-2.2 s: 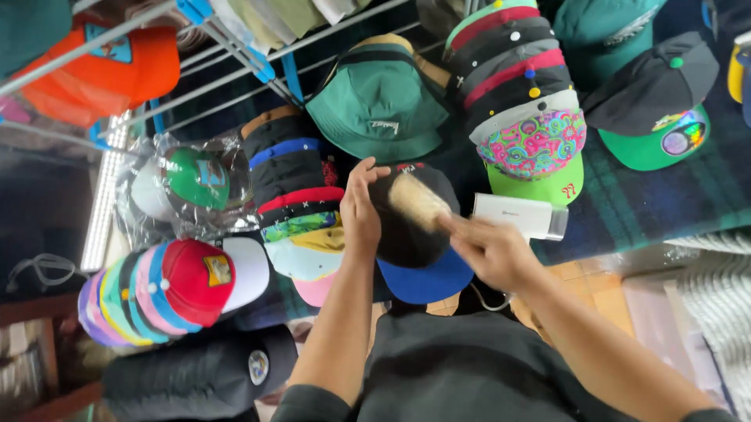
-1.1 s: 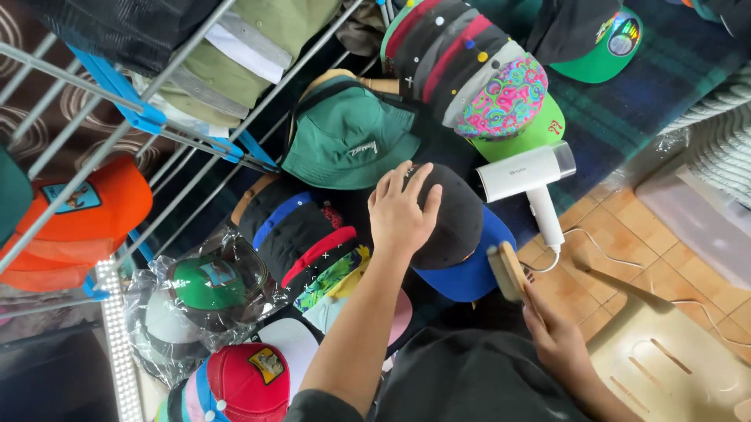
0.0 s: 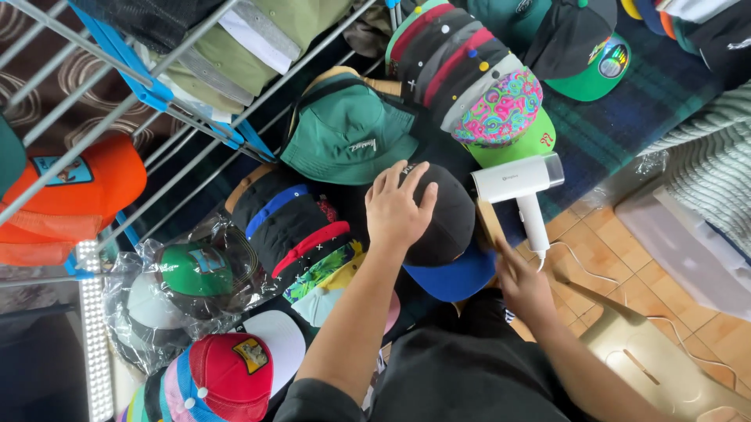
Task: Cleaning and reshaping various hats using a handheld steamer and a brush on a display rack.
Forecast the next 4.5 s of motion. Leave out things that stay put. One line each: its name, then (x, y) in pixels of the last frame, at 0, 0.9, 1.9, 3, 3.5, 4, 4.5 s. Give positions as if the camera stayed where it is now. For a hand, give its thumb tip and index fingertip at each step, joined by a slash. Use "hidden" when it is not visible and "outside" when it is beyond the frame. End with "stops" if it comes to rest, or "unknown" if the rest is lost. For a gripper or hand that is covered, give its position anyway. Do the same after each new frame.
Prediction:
wooden brush: (498, 234) (490, 286) (436, 289) (485, 251) (454, 243) (472, 298) (418, 281)
left hand: (433, 185)/(425, 165) (436, 187)/(429, 166) (436, 189)/(428, 166) (434, 190)/(429, 164) (426, 184)/(422, 163) (413, 177)/(410, 162) (417, 181)/(411, 165)
right hand: (496, 268)/(494, 235) (510, 309)/(494, 296) (457, 304)/(444, 300) (486, 275)/(492, 246) (465, 281)/(466, 250) (489, 325)/(482, 302) (432, 291)/(436, 301)

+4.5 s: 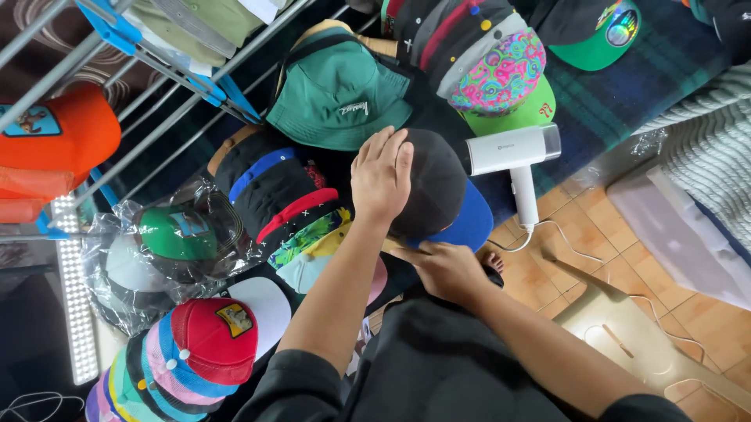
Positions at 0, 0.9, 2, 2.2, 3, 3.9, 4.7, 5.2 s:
wooden brush: (406, 252) (475, 244) (391, 205) (404, 252) (478, 140) (602, 91) (601, 108) (601, 108)
left hand: (408, 146)/(402, 130) (400, 149)/(402, 135) (439, 259)/(433, 256) (437, 254)/(428, 249) (451, 234)/(440, 236) (434, 240)/(413, 245) (433, 242)/(374, 226) (399, 240)/(412, 235)
right hand: (420, 262)/(423, 272) (477, 278)/(488, 247) (405, 214)/(413, 224) (410, 246)/(431, 251) (507, 153)/(488, 138) (602, 106)/(606, 80) (461, 236)/(470, 174) (467, 175)/(470, 203)

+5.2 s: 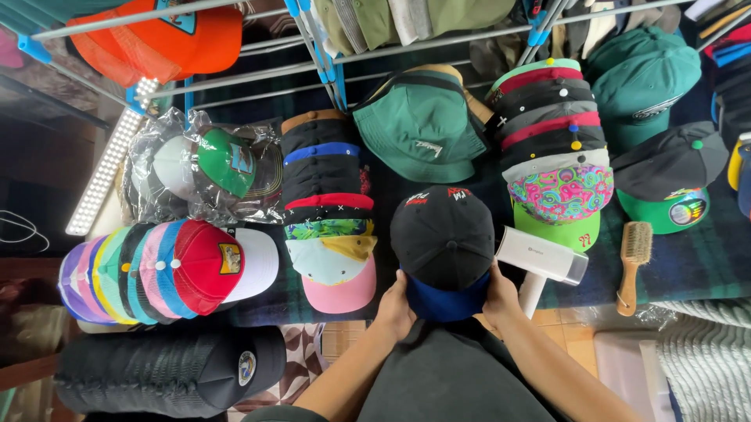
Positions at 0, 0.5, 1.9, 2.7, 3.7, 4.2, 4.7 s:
black cap with blue brim: (444, 251) (444, 251) (448, 250) (446, 249) (513, 363) (470, 288) (466, 286)
left hand: (404, 271)/(415, 273) (402, 265)/(420, 271) (401, 260)/(425, 277) (399, 256)/(391, 233) (428, 362)/(442, 347) (408, 278)/(409, 271) (408, 273)/(411, 270)
right hand: (491, 252)/(481, 276) (497, 258)/(476, 268) (492, 253)/(485, 264) (504, 256)/(500, 224) (573, 336)/(568, 319) (520, 261)/(524, 249) (508, 248)/(505, 233)

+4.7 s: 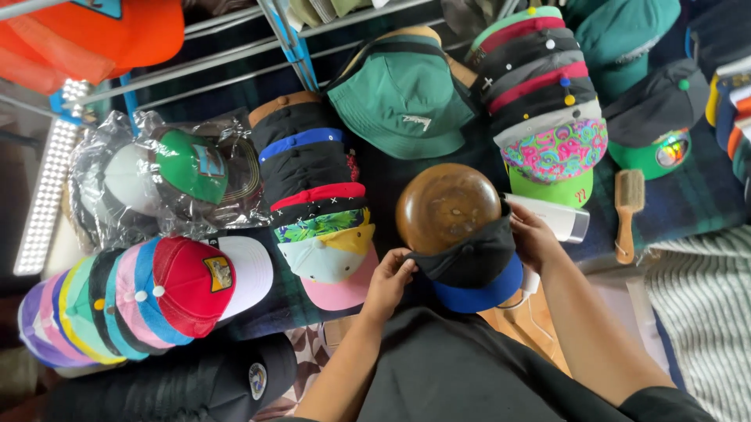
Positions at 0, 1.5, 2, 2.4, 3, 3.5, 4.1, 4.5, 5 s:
black cap with blue brim: (472, 263) (463, 261) (465, 259) (484, 264) (477, 253) (466, 263) (388, 321) (338, 290) (342, 279)
left hand: (412, 260)/(414, 257) (393, 250)/(397, 248) (403, 248)/(401, 249) (469, 236)/(402, 247) (477, 231)/(398, 233) (434, 234)/(393, 229) (319, 322)/(339, 312) (276, 286)/(289, 278) (282, 277)/(286, 266)
right hand: (507, 217)/(501, 202) (506, 203)/(505, 203) (502, 201)/(497, 200) (518, 221)/(508, 202) (512, 212)/(509, 179) (494, 220)/(501, 202) (421, 258)/(404, 271) (365, 231)/(382, 236) (386, 231)/(388, 236)

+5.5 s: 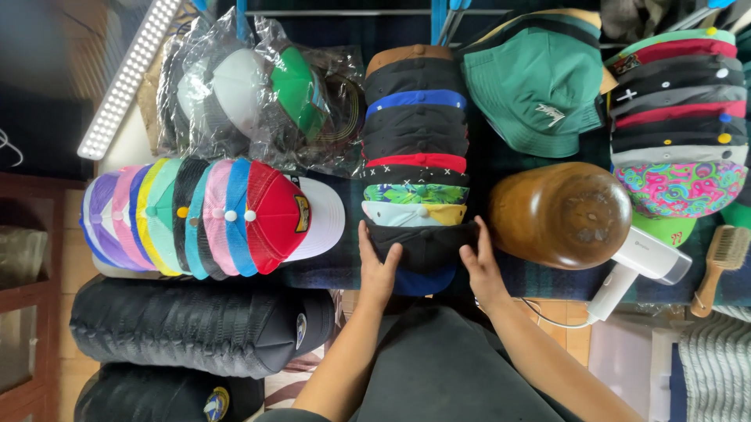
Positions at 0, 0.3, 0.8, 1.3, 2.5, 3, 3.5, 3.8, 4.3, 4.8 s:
black cap with blue brim: (420, 256) (417, 251) (418, 250) (411, 250) (448, 252) stops
black cap with green brim: (739, 211) (739, 211) (739, 211) (739, 211) (739, 211) (745, 176) (742, 183) outside (674, 260) (633, 253)
left hand: (400, 242)/(359, 221) (407, 232)/(359, 212) (402, 221)/(360, 206) (392, 216)/(360, 201) (738, 287)/(738, 277) (739, 284)/(723, 270) outside/(741, 262) outside/(737, 257) (720, 276)/(714, 262) (616, 233)/(625, 203)
right hand: (463, 243)/(479, 216) (447, 229)/(469, 206) (445, 226)/(467, 209) (431, 224)/(463, 196) (731, 297)/(708, 285) outside outside outside outside/(735, 250) (705, 286)/(695, 279)

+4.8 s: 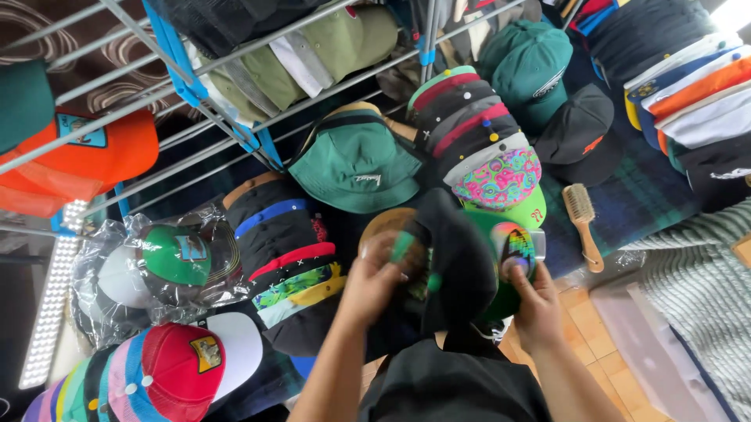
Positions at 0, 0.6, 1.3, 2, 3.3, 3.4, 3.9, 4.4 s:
black cap with green brim: (458, 265) (417, 265) (414, 271) (416, 269) (412, 265) stops
left hand: (402, 267)/(404, 238) (373, 212)/(377, 210) (380, 210)/(381, 215) (377, 210)/(379, 219) (346, 270)/(354, 241) (352, 280)/(353, 257) (410, 307)/(394, 312) (414, 302)/(403, 308)
right hand: (516, 268)/(512, 265) (460, 315)/(459, 314) (447, 330)/(446, 332) (444, 323)/(450, 316) (441, 228)/(424, 208) (449, 231)/(433, 212) (448, 289)/(460, 293) (572, 230)/(582, 222)

